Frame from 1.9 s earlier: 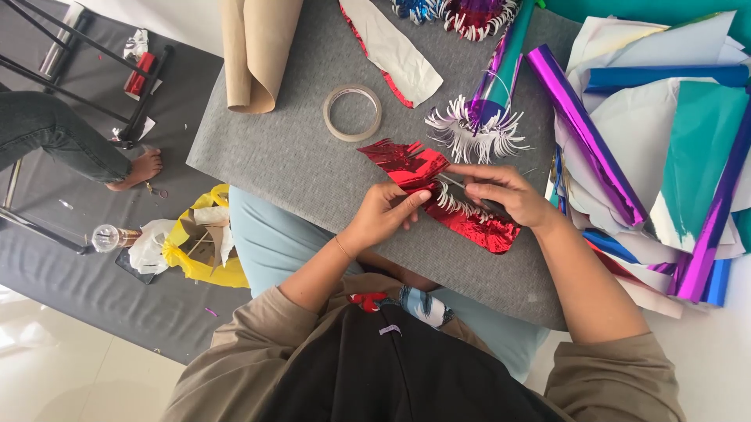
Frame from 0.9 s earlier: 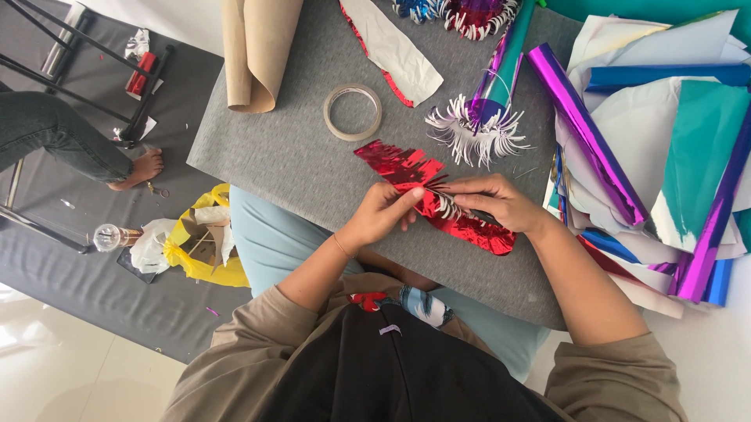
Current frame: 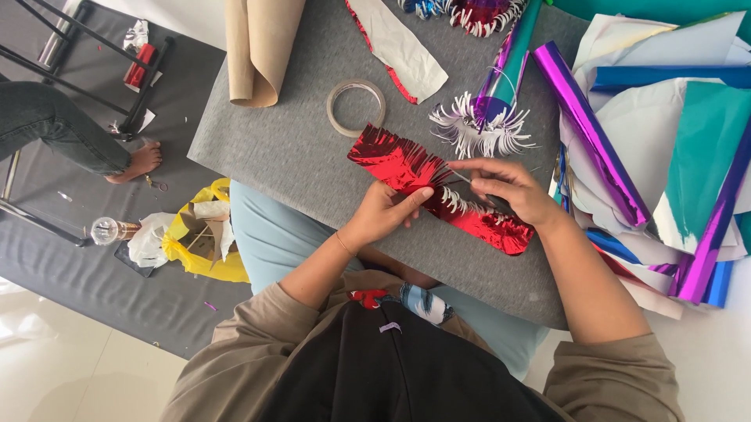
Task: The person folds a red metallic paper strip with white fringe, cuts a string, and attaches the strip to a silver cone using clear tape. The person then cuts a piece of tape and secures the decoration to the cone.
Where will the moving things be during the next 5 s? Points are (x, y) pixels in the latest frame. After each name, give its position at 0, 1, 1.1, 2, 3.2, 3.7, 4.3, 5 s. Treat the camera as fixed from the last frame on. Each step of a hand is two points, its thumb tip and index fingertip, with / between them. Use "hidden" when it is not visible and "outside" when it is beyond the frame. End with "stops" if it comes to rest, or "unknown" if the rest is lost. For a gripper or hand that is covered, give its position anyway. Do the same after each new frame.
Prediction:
black-handled scissors: (483, 193) (477, 203) (474, 195) (479, 203) (485, 193) (484, 202) (483, 206) (479, 177)
right hand: (475, 183)/(454, 164) (452, 192)/(433, 177) (456, 182)/(435, 167) (467, 195)/(448, 177) (478, 187)/(450, 168) (473, 193)/(449, 176) (471, 194)/(448, 180) (477, 174)/(461, 156)

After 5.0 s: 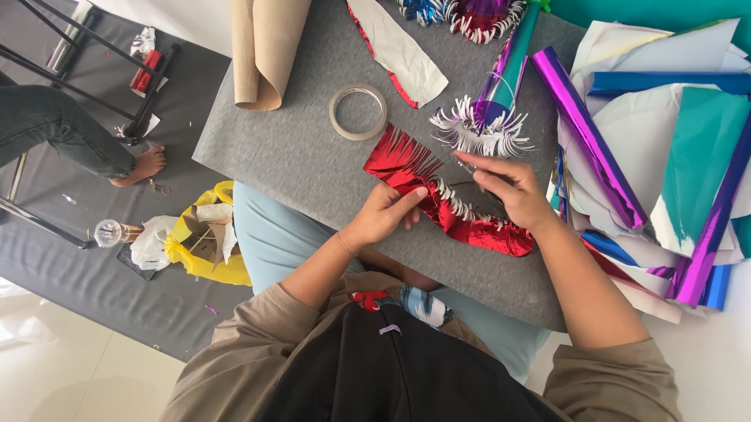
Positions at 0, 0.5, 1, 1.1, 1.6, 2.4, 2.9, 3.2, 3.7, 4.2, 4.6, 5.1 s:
red metallic paper strip with white fringe: (438, 205) (438, 213) (444, 218) (440, 215) (446, 213) (444, 219) (446, 220) (445, 225) (445, 226) (444, 229) (450, 230) (453, 225)
black-handled scissors: (479, 179) (479, 209) (480, 216) (480, 216) (480, 183) (475, 211) (485, 186) (478, 202) (476, 207) (477, 211) (478, 215) (481, 189)
left hand: (420, 190)/(418, 215) (419, 199)/(421, 217) (433, 211)/(430, 215) (421, 193)/(424, 212) (418, 186)/(420, 203) (425, 193)/(424, 211) (423, 193)/(424, 210) (425, 198)/(429, 213) (422, 196)/(429, 212) (429, 204)/(433, 220) (427, 191)/(425, 209) (425, 188)/(420, 214)
right hand: (477, 177)/(461, 158) (469, 199)/(446, 182) (460, 200)/(440, 189) (459, 200)/(438, 190) (475, 177)/(460, 158) (458, 193)/(435, 184) (481, 177)/(463, 160) (472, 195)/(447, 177) (468, 199)/(444, 184) (466, 203)/(446, 186) (463, 197)/(441, 189) (472, 180)/(455, 159)

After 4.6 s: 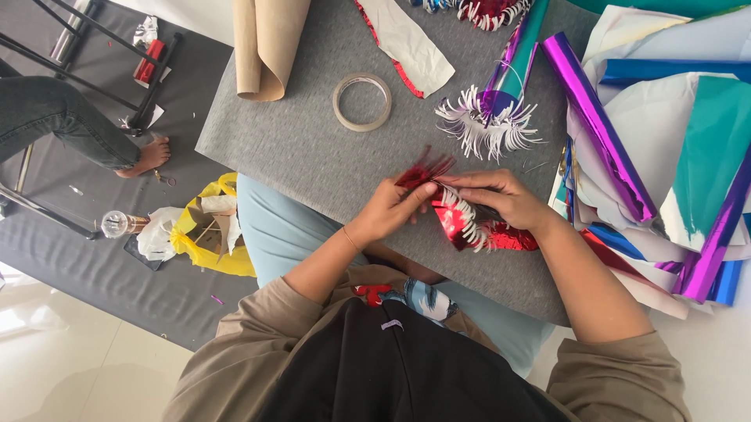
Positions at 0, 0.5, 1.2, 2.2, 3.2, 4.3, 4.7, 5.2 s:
red metallic paper strip with white fringe: (454, 224) (457, 220) (457, 223) (456, 231) (468, 225) (469, 234) (460, 245) (467, 237)
black-handled scissors: (482, 209) (486, 182) (482, 206) (481, 200) (484, 185) (488, 183) (481, 198) (483, 195)
left hand: (431, 184)/(429, 203) (429, 182)/(424, 208) (434, 188)/(429, 213) (434, 192)/(427, 220) (428, 180)/(429, 205) (430, 181)/(427, 209) (439, 192)/(439, 206) (426, 179)/(429, 201)
right hand: (467, 191)/(445, 183) (476, 173)/(459, 152) (462, 189)/(441, 180) (478, 191)/(454, 167) (481, 176)/(459, 153) (483, 176)/(460, 147) (470, 188)/(443, 165) (458, 186)/(439, 169)

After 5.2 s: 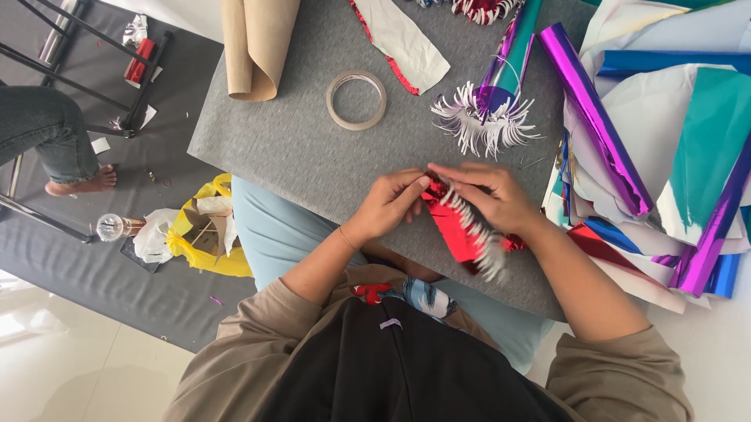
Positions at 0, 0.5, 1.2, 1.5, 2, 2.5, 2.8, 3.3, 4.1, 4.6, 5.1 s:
red metallic paper strip with white fringe: (465, 237) (459, 237) (458, 244) (460, 237) (403, 155) (418, 172) (418, 181) (498, 166) (452, 187) (436, 200) (449, 196)
black-handled scissors: (481, 195) (483, 187) (481, 197) (500, 166) (565, 199) (554, 188) (555, 200) stops
left hand: (423, 178)/(426, 201) (415, 173)/(420, 198) (424, 178)/(424, 202) (417, 171)/(424, 193) (307, 123)/(323, 130) (338, 134)/(333, 132) (356, 156)/(353, 147) (418, 210)/(428, 142) (367, 149)/(371, 153) (354, 161)/(339, 170) (402, 167)/(413, 149)
right hand: (455, 185)/(436, 168) (476, 179)/(455, 156) (460, 189)/(435, 170) (483, 155)/(472, 129) (571, 201)/(566, 163) (546, 191)/(563, 165) (441, 213)/(461, 165) (584, 134)/(606, 123) (562, 224)/(564, 219) (533, 242)/(540, 227) (565, 233)/(565, 223)

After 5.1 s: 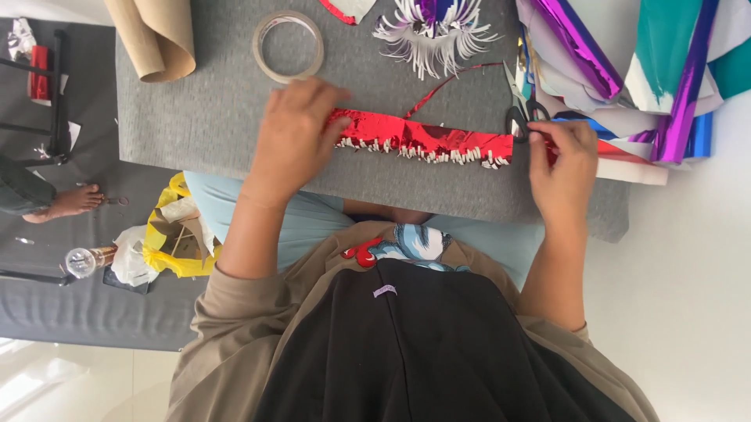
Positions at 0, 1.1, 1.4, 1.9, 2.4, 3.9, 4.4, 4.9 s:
red metallic paper strip with white fringe: (401, 136) (357, 106) (371, 141) (397, 158) (397, 167) (397, 157) (412, 171) (426, 171)
black-handled scissors: (521, 108) (603, 149) (666, 230) (689, 257) hidden (461, 196) (494, 210) (480, 210)
left hand: (342, 120)/(346, 96) (356, 136)/(366, 130) (372, 142)/(386, 123) (408, 185)/(410, 144) (413, 188)/(410, 144) (420, 197)/(396, 143) (433, 220)/(410, 145) (440, 222)/(427, 157)
right hand: (534, 138)/(531, 127) (617, 161)/(611, 125) (690, 221)/(672, 209) (727, 251)/(701, 225) outside (462, 198)/(449, 164) (483, 211)/(459, 183) (467, 209)/(445, 186)

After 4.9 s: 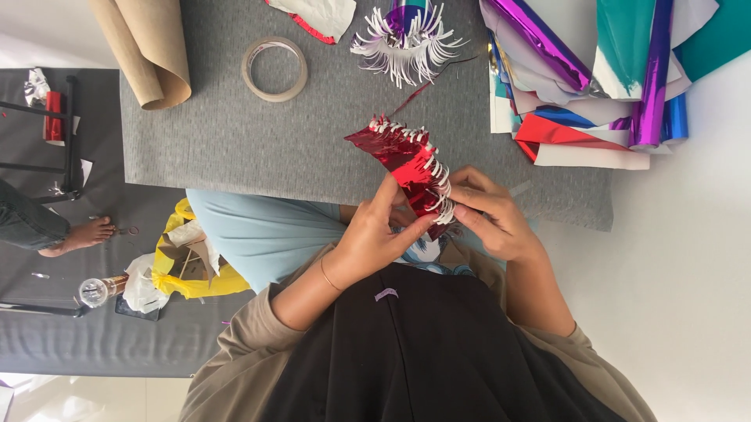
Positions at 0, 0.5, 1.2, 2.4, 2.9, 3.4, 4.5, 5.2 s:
red metallic paper strip with white fringe: (417, 176) (405, 165) (422, 164) (415, 154) (413, 174) (409, 175) (406, 177) (419, 177)
black-handled scissors: (469, 209) (491, 181) (472, 208) (484, 203) (470, 211) (482, 190) (485, 188) hidden
left hand: (433, 223)/(416, 162) (406, 193)/(406, 169) (427, 209)/(424, 177) (422, 203)/(417, 175) (421, 197)/(414, 201) (415, 194)/(416, 196) (404, 191)/(413, 201) (420, 202)/(429, 195)
right hand: (458, 209)/(435, 189) (488, 182)/(486, 146) (462, 208)/(437, 186) (477, 203)/(453, 177) (459, 211)/(436, 193) (476, 192)/(453, 166) (478, 189)/(459, 160) (478, 175)/(462, 140)

